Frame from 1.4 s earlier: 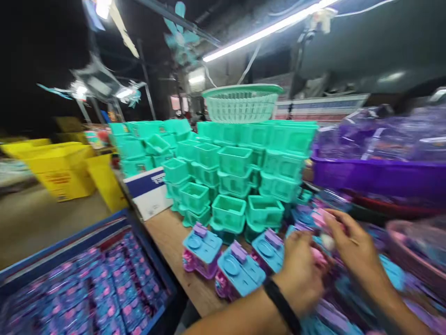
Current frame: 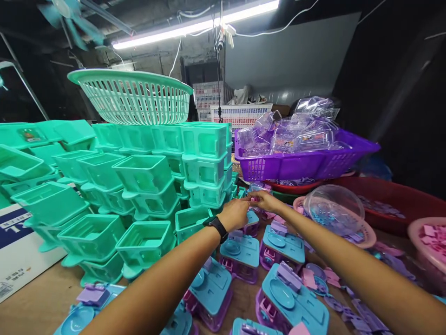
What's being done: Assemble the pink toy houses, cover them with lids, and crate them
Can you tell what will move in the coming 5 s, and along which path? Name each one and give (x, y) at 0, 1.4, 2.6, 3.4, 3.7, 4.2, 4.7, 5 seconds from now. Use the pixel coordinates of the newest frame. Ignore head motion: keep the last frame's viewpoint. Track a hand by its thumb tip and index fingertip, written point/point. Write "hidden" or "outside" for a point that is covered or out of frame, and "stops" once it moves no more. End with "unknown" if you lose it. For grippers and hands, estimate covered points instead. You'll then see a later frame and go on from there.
pink plastic toy flap: hidden (298, 216) (301, 234) (297, 237) stops
pink plastic toy flap: (300, 329) (300, 329) (300, 329) (300, 329) outside (262, 241) (253, 240) (253, 240)
left hand: (244, 216)/(248, 212) (299, 224)/(301, 208) (281, 242)/(293, 245) (272, 240)/(295, 234) (230, 245)/(251, 237) (226, 260)/(245, 247) (235, 253)/(246, 248) (237, 249)/(246, 252)
right hand: (242, 203)/(247, 204) (292, 203)/(292, 226) (296, 238)/(303, 242) (363, 333)/(356, 324) outside (262, 235)/(260, 237) (250, 233)/(249, 236) (251, 232)/(252, 237)

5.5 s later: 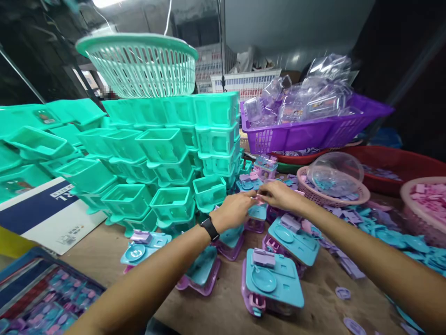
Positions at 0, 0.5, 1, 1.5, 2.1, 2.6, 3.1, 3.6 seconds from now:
handful of pink plastic parts: hidden (267, 222) (296, 236) hidden hidden (259, 223) hidden hidden
pink plastic toy flap: hidden hidden hidden (318, 231) (311, 235) stops
left hand: (249, 208)/(262, 208) (266, 201)/(274, 200) (294, 207)/(291, 207) (291, 217)/(300, 214) (287, 240)/(305, 240) (264, 206)/(268, 197) (231, 215)/(240, 215) (218, 236)/(234, 232)
right hand: (258, 196)/(258, 199) (283, 232)/(272, 218) (308, 238)/(301, 236) (319, 231)/(318, 239) (311, 232)/(313, 242) (300, 245)/(295, 230) (239, 222)/(240, 224) (235, 215)/(236, 220)

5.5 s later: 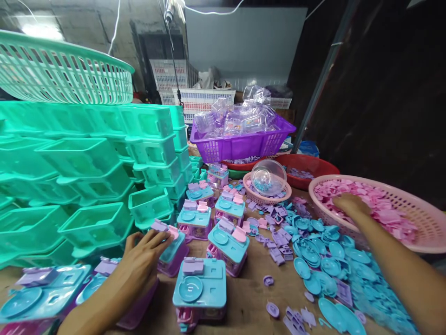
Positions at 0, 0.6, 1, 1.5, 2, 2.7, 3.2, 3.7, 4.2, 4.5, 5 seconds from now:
handful of pink plastic parts: hidden hidden (287, 212) (245, 233) (285, 228) (260, 204) (142, 269) hidden hidden hidden (69, 285)
pink plastic toy flap: hidden hidden hidden hidden hidden hidden (125, 271) (57, 278) (72, 272) (62, 275) (59, 276)
left hand: (147, 261)/(171, 241) (148, 258)/(174, 238) (232, 247)/(234, 213) (238, 232)/(245, 224) (276, 237)/(282, 234) (257, 267)/(268, 263) (104, 283)/(128, 271) outside/(32, 283) (15, 328)/(65, 279) (16, 319)/(62, 285) (81, 294)/(76, 278)

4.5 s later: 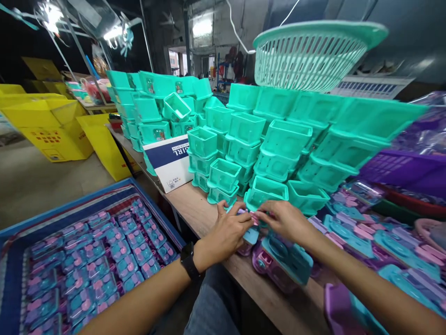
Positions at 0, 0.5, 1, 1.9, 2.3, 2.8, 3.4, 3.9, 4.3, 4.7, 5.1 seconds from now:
handful of pink plastic parts: hidden (317, 247) (336, 258) hidden hidden hidden hidden hidden hidden hidden hidden
pink plastic toy flap: hidden hidden hidden hidden outside outside (436, 329) (431, 323) (425, 316) stops
left hand: (237, 230)/(257, 225) (323, 260)/(326, 246) (353, 263)/(342, 258) (267, 264)/(305, 258) (270, 257)/(303, 255) (294, 261)/(322, 265) outside outside outside outside (391, 328)/(417, 321)
right hand: (256, 209)/(257, 216) (317, 212)/(293, 199) (347, 259)/(320, 237) (300, 247)/(298, 254) outside/(431, 267) outside (445, 334)/(414, 321) (440, 327)/(427, 333) outside outside outside

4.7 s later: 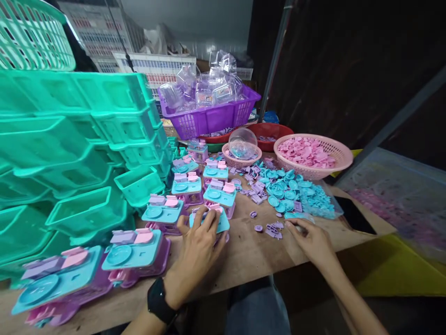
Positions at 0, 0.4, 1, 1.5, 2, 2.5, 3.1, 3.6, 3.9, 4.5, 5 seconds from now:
small purple toy parts: (275, 230) (273, 231) (250, 192) hidden hidden hidden hidden hidden hidden hidden hidden
small purple toy piece: hidden hidden hidden hidden (236, 183) (256, 186) (254, 215) (252, 216) (254, 217) hidden hidden
left hand: (220, 229)/(220, 213) (202, 230)/(209, 213) (256, 237)/(260, 218) (250, 243)/(253, 228) (244, 234)/(244, 216) (251, 225)/(252, 213) (253, 223)/(256, 217) (250, 225)/(256, 216) (251, 232)/(256, 218) unknown
right hand: (287, 222)/(284, 224) (268, 228)/(261, 222) (247, 190)/(244, 188) (247, 200)/(245, 201) (238, 187)/(235, 189) (245, 186)/(244, 186) (254, 212)/(255, 213) (253, 213)/(253, 218) (255, 218)/(253, 220) (240, 174)/(238, 178) (251, 199)/(250, 200)

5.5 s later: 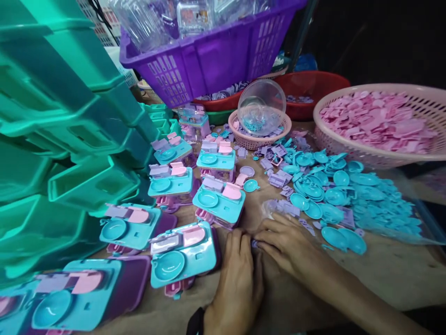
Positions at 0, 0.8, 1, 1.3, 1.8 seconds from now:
small round purple toy lid: (255, 244) (279, 240) stops
left hand: (252, 255)/(256, 237) (257, 259)/(274, 239) (260, 255)/(275, 233) (247, 264)/(268, 234) (248, 261)/(269, 230)
right hand: (261, 239)/(252, 241) (275, 221)/(266, 222) (274, 224)/(266, 228) (272, 233)/(262, 229) (336, 233)/(323, 223)

